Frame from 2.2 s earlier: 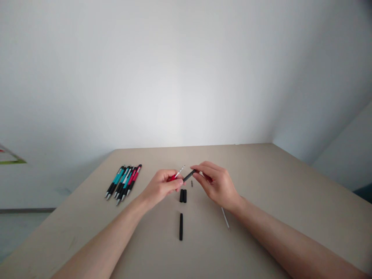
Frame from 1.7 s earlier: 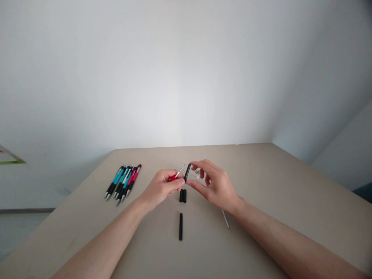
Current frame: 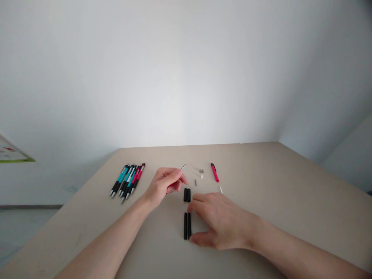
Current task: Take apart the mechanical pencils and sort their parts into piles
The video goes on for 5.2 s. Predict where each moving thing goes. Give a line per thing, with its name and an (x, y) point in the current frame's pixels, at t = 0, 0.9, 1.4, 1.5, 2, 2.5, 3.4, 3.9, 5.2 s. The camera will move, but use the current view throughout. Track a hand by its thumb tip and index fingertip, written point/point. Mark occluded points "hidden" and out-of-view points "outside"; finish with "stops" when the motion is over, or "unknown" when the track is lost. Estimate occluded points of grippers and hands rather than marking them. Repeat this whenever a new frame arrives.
small metal spring: (184, 166) (191, 173) (197, 179) (200, 172) (200, 182) (199, 185) stops
white pen refill: (181, 169) (186, 176) (190, 182) (188, 179) (185, 174) (185, 175) (186, 175) (186, 175) (194, 176)
left hand: (182, 171)/(187, 186) (187, 178)/(187, 193) (189, 184)/(184, 200) (187, 181)/(186, 195) (184, 177)/(184, 189) (184, 178)/(184, 189) (184, 178)/(184, 189) (185, 178)/(184, 189) (186, 181)/(186, 191)
right hand: (194, 242)/(190, 217) (196, 190)/(192, 181) (200, 180)/(199, 183) (205, 172)/(202, 176) (204, 181)/(202, 185) (203, 186)/(200, 182) (202, 186)/(201, 188) (200, 185)/(200, 188) (206, 171)/(206, 175)

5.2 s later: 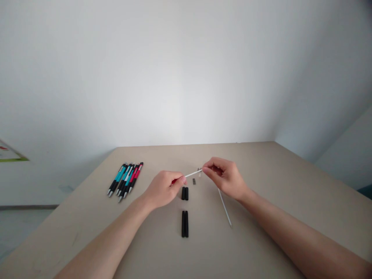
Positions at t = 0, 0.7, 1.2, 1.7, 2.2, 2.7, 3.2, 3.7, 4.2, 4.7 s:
white pen refill: (193, 174) (204, 177) (213, 193) (233, 202) (229, 203) (230, 205) (230, 208) stops
right hand: (205, 169)/(204, 173) (211, 162)/(209, 178) (208, 190)/(199, 177) (221, 185)/(225, 184) (230, 196)/(241, 194) (225, 197)/(243, 196) (233, 208)/(247, 200) (234, 215)/(247, 205) (234, 217)/(247, 206) (234, 217)/(247, 208)

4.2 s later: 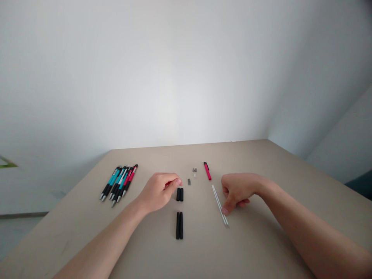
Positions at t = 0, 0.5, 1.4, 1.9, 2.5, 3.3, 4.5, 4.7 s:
red pen barrel with black clip: hidden hidden (177, 186) (177, 186) (177, 187) (178, 186) (182, 178) (182, 178)
left hand: (180, 181)/(180, 189) (180, 182)/(180, 190) (181, 189)/(191, 176) (181, 188)/(191, 177) (181, 189)/(191, 178) (182, 190)/(192, 176) (179, 179)/(181, 179) (179, 179)/(181, 179)
right hand: (227, 216)/(239, 204) (227, 216)/(240, 206) (215, 192)/(227, 188) (214, 186)/(225, 189) (224, 209)/(237, 201) (206, 189)/(215, 188) (193, 182)/(190, 182) (195, 181)/(191, 184)

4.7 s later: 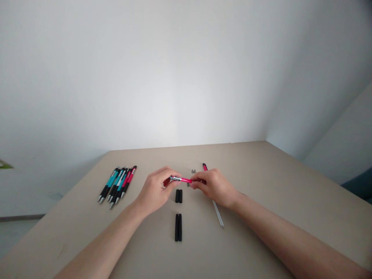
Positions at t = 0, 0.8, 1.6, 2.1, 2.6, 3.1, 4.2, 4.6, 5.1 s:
red pen barrel with black clip: (181, 180) (181, 180) (186, 185) (186, 185) (185, 183) (183, 180) (181, 177) stops
small white plastic pen part: hidden (194, 170) (187, 180) (187, 181) (186, 180) (200, 167) (196, 176) stops
left hand: (178, 181)/(180, 180) (180, 182)/(181, 180) (185, 188)/(187, 184) (186, 188)/(188, 186) (186, 187)/(189, 186) (183, 183)/(186, 183) (181, 179)/(182, 179) stops
right hand: (193, 183)/(190, 185) (197, 170)/(192, 170) (192, 182)/(184, 183) (192, 181)/(185, 184) (193, 182)/(184, 185) (202, 170)/(199, 170) (198, 176)/(196, 177) stops

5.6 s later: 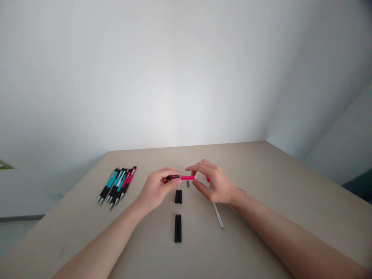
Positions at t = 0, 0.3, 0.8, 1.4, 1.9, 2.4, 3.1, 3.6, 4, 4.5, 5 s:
red pen barrel with black clip: (181, 177) (183, 175) (185, 176) (205, 160) (214, 167) (213, 171) (211, 173) stops
red pen with black grip: (129, 182) (129, 182) (129, 182) (129, 182) (129, 182) (129, 182) (129, 182) (129, 182) (129, 182) (135, 179) (139, 176)
left hand: (182, 180)/(183, 180) (179, 176)/(180, 172) (177, 172)/(179, 172) (177, 173)/(180, 170) (177, 173)/(180, 171) (177, 174)/(180, 173) (175, 174)/(180, 174) (176, 175)/(180, 175) (171, 177)/(175, 177) (139, 176)/(136, 173) (141, 174)/(144, 175)
right hand: (196, 180)/(187, 171) (191, 178)/(187, 177) (190, 180)/(187, 180) (204, 164)/(202, 166) (216, 169)/(216, 171) (213, 168)/(216, 174) (212, 170)/(215, 176) (212, 169)/(214, 174) (214, 165)/(216, 171) (214, 161)/(215, 168) (208, 163)/(210, 172)

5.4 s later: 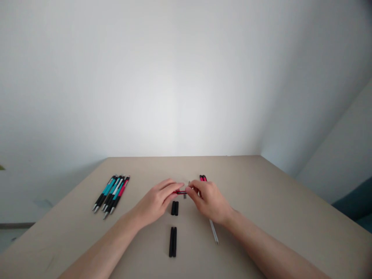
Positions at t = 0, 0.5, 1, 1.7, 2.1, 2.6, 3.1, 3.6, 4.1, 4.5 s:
red pen with black grip: (181, 192) (180, 184) (182, 184) (182, 185) (182, 183) (184, 184) (175, 185) (175, 191) stops
left hand: (174, 192)/(185, 185) (171, 186)/(174, 183) (171, 184)/(167, 189) (169, 182)/(166, 190) (168, 180)/(165, 193) (169, 180)/(165, 196) (168, 179)/(174, 181) (177, 193)/(184, 190) stops
right hand: (189, 188)/(189, 193) (198, 175)/(199, 190) (198, 174)/(204, 191) (195, 178)/(200, 191) (195, 181)/(190, 182) (194, 184)/(190, 184) (183, 193)/(182, 197) (186, 188)/(188, 202) (186, 190)/(189, 200) (186, 191)/(188, 197)

